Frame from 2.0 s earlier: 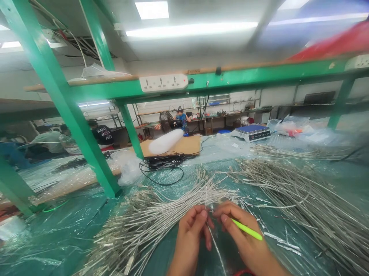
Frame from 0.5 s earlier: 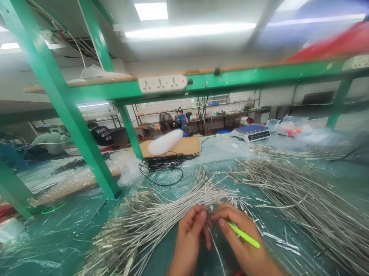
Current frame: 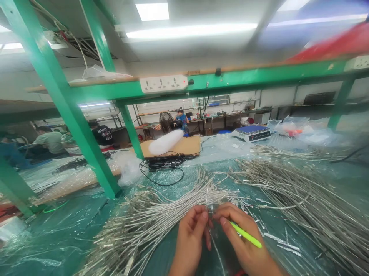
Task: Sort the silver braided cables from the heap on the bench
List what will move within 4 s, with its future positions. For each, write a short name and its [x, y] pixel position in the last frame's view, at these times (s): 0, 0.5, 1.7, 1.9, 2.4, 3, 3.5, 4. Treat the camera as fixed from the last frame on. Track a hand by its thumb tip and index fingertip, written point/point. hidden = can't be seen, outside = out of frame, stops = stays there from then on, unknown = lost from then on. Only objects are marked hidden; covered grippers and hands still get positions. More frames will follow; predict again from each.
neon green pick tool: [243, 233] [242, 233] [234, 217] [235, 216] [238, 225] [240, 215] [236, 222] [238, 216]
left hand: [209, 211]/[210, 213] [209, 212]/[213, 218] [210, 212]/[215, 216] [214, 215]/[218, 218] [215, 218]/[216, 222] [208, 212]/[210, 212] [216, 218]/[217, 221] [217, 220]/[222, 233]
right hand: [222, 219]/[215, 227] [222, 220]/[214, 226] [213, 215]/[212, 212] [212, 215]/[213, 215] [218, 216]/[219, 225] [222, 201]/[219, 210] [214, 217]/[214, 218] [216, 212]/[221, 222]

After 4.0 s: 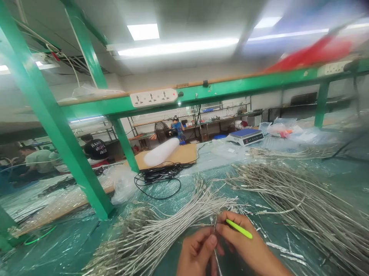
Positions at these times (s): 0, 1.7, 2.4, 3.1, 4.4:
neon green pick tool: [238, 228] [249, 208] [238, 238] [254, 256] [244, 221]
silver braided cable: [217, 259] [221, 267] [209, 265] [210, 267] [218, 263]
left hand: [216, 235]/[223, 249] [218, 247]/[225, 256] [214, 233]/[211, 236] [209, 232]/[207, 236] [210, 232]/[220, 242]
right hand: [215, 226]/[221, 236] [226, 201]/[231, 212] [215, 226]/[217, 238] [227, 228]/[225, 230] [220, 216]/[226, 228]

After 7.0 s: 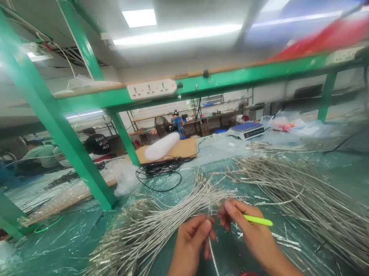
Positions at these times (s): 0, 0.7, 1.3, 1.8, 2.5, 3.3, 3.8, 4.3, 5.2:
neon green pick tool: [255, 220] [254, 220] [250, 213] [249, 213] [249, 212] [249, 215] [247, 219] [246, 219] [249, 217]
silver braided cable: [212, 250] [211, 250] [207, 252] [208, 251] [209, 253] [210, 254] [210, 257] [210, 260] [205, 256]
left hand: [209, 219]/[216, 223] [211, 220]/[216, 237] [208, 221]/[216, 231] [210, 222]/[215, 238] [211, 221]/[216, 244] [210, 220]/[214, 239] [209, 220]/[213, 241] [208, 223]/[212, 236] [209, 219]/[212, 230]
right hand: [225, 204]/[223, 223] [223, 205]/[222, 226] [223, 202]/[220, 222] [223, 203]/[221, 218] [222, 202]/[220, 215] [221, 203]/[220, 216] [221, 207]/[218, 221] [220, 206]/[218, 220] [222, 204]/[219, 218]

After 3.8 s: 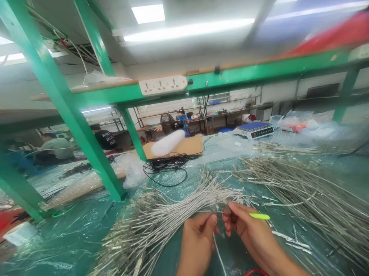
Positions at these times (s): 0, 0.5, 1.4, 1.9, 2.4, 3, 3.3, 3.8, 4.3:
neon green pick tool: [257, 216] [255, 217] [259, 214] [259, 214] [255, 229] [250, 214] [249, 216] [250, 222] [251, 217]
silver braided cable: [218, 250] [218, 253] [213, 249] [204, 249] [212, 260] [218, 246] [220, 247] [219, 248] [220, 250]
left hand: [217, 215]/[220, 236] [216, 218]/[220, 231] [218, 214]/[219, 225] [214, 214]/[221, 225] [219, 216]/[218, 239] [215, 211]/[219, 219] [217, 213]/[220, 219] [221, 217]/[219, 221] [220, 216]/[225, 228]
right hand: [229, 203]/[226, 217] [228, 203]/[226, 215] [231, 200]/[228, 214] [231, 199]/[228, 214] [226, 211]/[225, 237] [226, 203]/[223, 213] [222, 208]/[221, 213] [222, 212]/[227, 221] [222, 209]/[231, 223]

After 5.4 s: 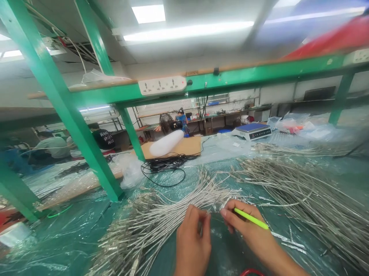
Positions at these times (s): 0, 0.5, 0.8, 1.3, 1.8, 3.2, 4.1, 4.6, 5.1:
neon green pick tool: [250, 218] [250, 208] [243, 222] [244, 214] [256, 216] [267, 205] [254, 207] [250, 199] [250, 197]
left hand: [207, 217]/[209, 225] [212, 215]/[210, 220] [215, 216]/[212, 218] [214, 214]/[216, 219] [214, 218]/[214, 220] [210, 212]/[212, 211] [213, 215]/[218, 209] [215, 218]/[221, 214] [218, 218]/[226, 223]
right hand: [220, 210]/[228, 223] [229, 195]/[227, 204] [219, 215]/[221, 226] [221, 206]/[224, 220] [234, 202]/[228, 206] [240, 198]/[229, 207] [230, 197]/[226, 215] [230, 193]/[226, 211] [231, 192]/[228, 210]

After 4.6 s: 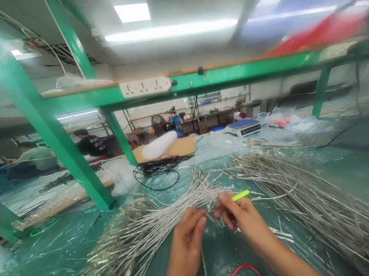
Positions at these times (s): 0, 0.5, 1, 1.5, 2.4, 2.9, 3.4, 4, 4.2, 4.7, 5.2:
neon green pick tool: [239, 197] [239, 195] [235, 196] [243, 200] [242, 196] [245, 199] [244, 200] [248, 204] [247, 205] [243, 202] [249, 192]
silver braided cable: [202, 253] [205, 255] [206, 260] [204, 258] [206, 257] [205, 256] [205, 256] [204, 255] [204, 255] [203, 256] [207, 236]
left hand: [206, 219]/[212, 215] [208, 220]/[217, 224] [209, 223]/[218, 239] [208, 220]/[216, 228] [208, 222]/[218, 229] [207, 219]/[215, 228] [207, 219]/[215, 232] [205, 219]/[214, 226] [207, 220]/[214, 227] [208, 220]/[216, 225] [194, 215]/[201, 202]
right hand: [218, 193]/[216, 211] [220, 191]/[218, 210] [219, 194]/[220, 214] [219, 198]/[220, 218] [221, 194]/[220, 213] [222, 194]/[221, 215] [221, 196]/[221, 218] [223, 200]/[221, 219] [223, 200]/[221, 220] [219, 199]/[220, 219] [230, 186]/[227, 198]

